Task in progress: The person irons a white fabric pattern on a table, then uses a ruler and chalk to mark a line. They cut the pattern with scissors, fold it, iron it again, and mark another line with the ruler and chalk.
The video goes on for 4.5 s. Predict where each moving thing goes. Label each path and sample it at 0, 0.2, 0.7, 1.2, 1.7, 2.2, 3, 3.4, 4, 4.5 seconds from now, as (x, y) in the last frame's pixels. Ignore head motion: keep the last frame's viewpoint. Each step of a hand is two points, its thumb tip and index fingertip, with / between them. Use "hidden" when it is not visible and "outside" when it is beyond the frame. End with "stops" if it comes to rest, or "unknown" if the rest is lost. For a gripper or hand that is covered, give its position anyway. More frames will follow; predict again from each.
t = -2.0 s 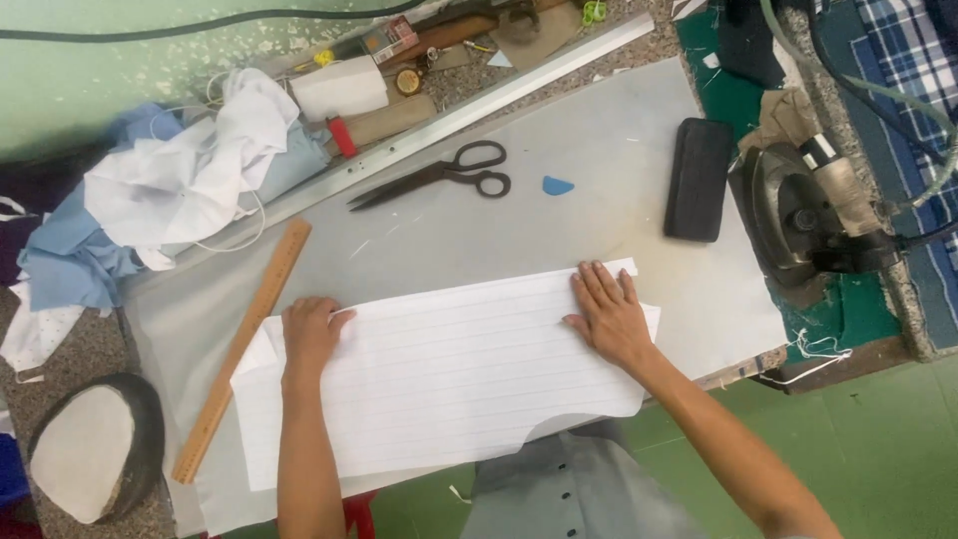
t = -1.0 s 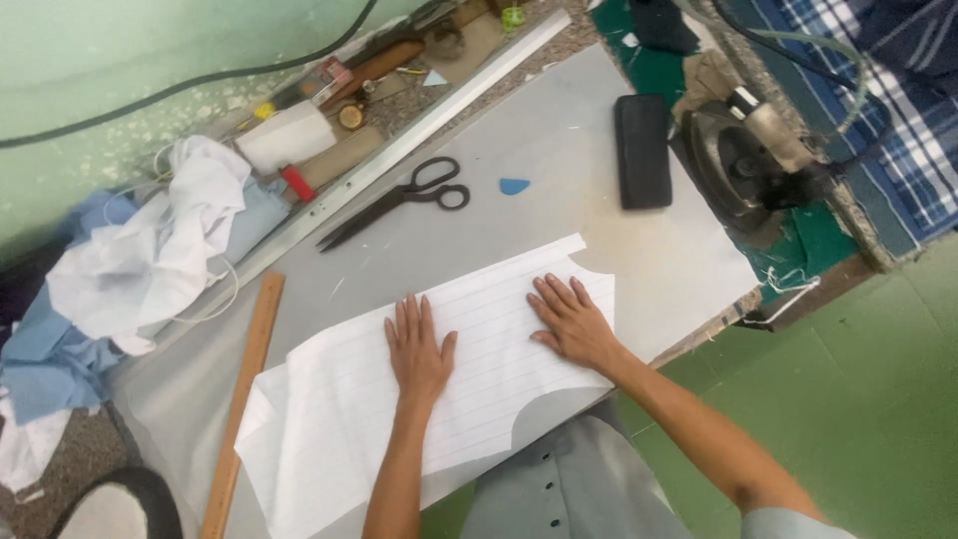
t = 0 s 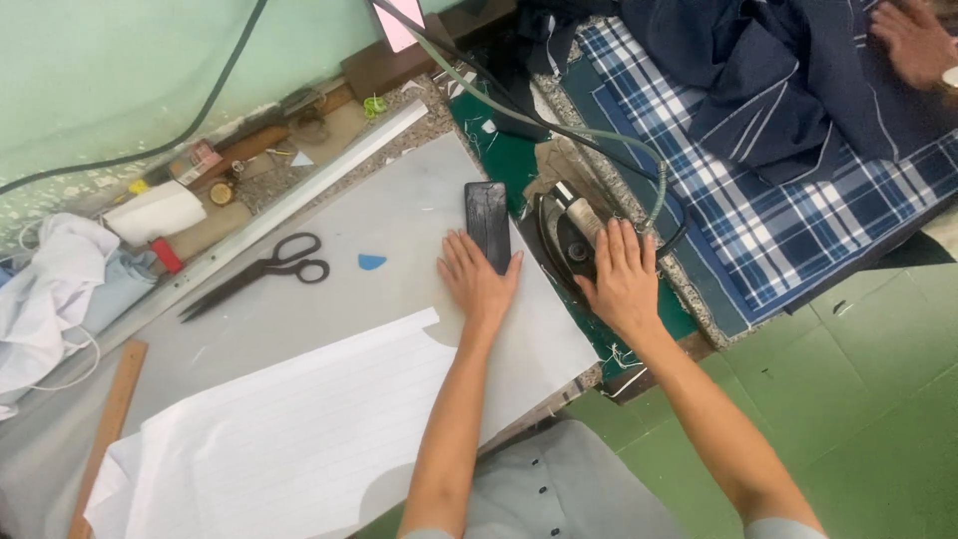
white striped fabric piece: (284, 442) (284, 442) (284, 442) (284, 442) (284, 442) (284, 442) (284, 442) (284, 442) (284, 442) (343, 423)
black rectangular block: (488, 225) (489, 223) (337, 370) (209, 474) (249, 451) (284, 428) (395, 399) (477, 284) (467, 280) (469, 286)
metal steam iron: (584, 244) (578, 244) (576, 249) (315, 423) (337, 465) (421, 436) (520, 366) (572, 249) stops
left hand: (520, 254)/(462, 234) (512, 254)/(472, 229) (362, 404)/(318, 380) (237, 499)/(195, 481) (269, 471)/(235, 453) (299, 454)/(273, 429) (406, 427)/(385, 398) (494, 302)/(474, 276) (344, 405)/(312, 388) (138, 460)/(106, 463)
right hand: (576, 275)/(598, 232) (588, 278)/(598, 232) (547, 235)/(573, 208) (259, 446)/(286, 426) (274, 462)/(312, 454) (384, 415)/(414, 421) (486, 344)/(517, 347) (547, 215)/(583, 205) (457, 326)/(463, 286) (359, 415)/(376, 376)

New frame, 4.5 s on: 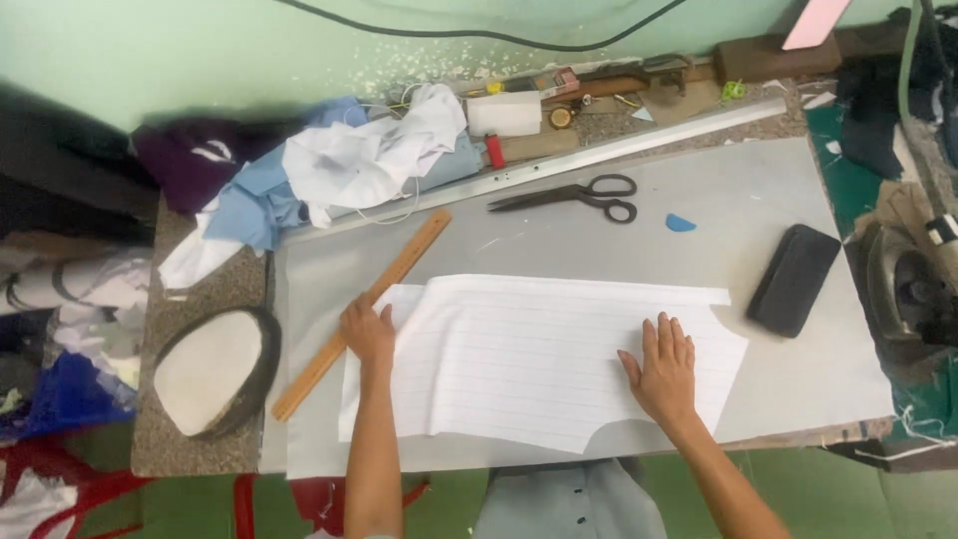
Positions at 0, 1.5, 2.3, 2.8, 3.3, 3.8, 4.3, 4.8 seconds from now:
white striped fabric piece: (542, 361) (497, 341) stops
wooden ruler: (361, 314) (361, 314) (417, 242) (395, 239) (292, 257) (352, 262) (499, 303) (503, 308)
blue tailor's chalk: (680, 223) (680, 223) (680, 223) (671, 219) (669, 227) (640, 269) (695, 370) (719, 395)
left hand: (388, 306)/(368, 296) (477, 266)/(469, 246) (429, 244)/(408, 227) (468, 197)/(466, 196) (283, 251)/(288, 252) (407, 275)/(398, 266) (529, 305)/(539, 287) (504, 316)/(518, 288)
right hand: (623, 352)/(647, 324) (647, 277)/(659, 254) (638, 283)/(651, 259) (654, 240)/(670, 225) (662, 231)/(675, 224) (632, 268)/(643, 268) (684, 363)/(687, 369) (711, 390)/(706, 396)

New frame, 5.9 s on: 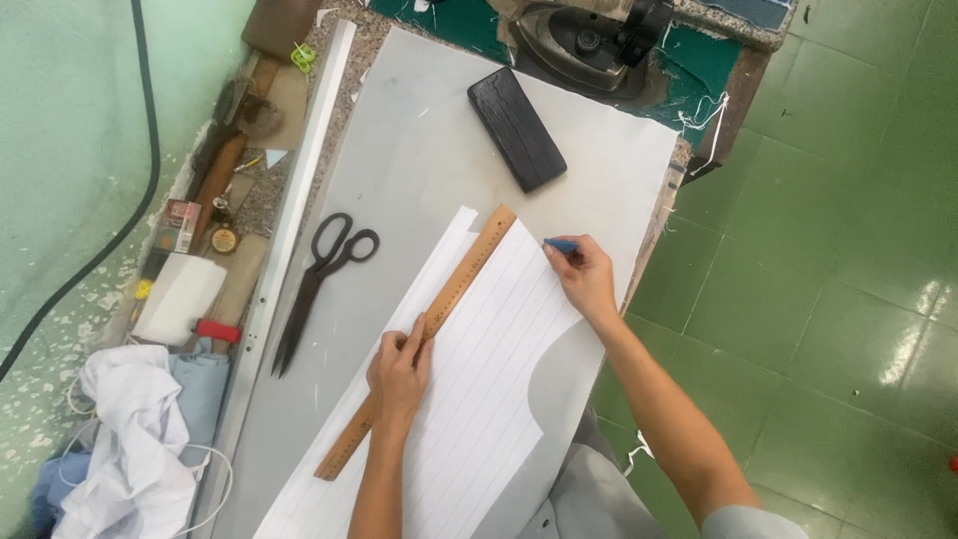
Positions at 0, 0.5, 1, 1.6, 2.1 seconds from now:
blue tailor's chalk: (560, 246) (528, 268) (447, 327) (441, 332) (521, 314)
right hand: (547, 248)/(555, 244) (518, 273)/(522, 265) (451, 330)/(451, 327) (445, 334)/(449, 332) (520, 318)/(522, 305)

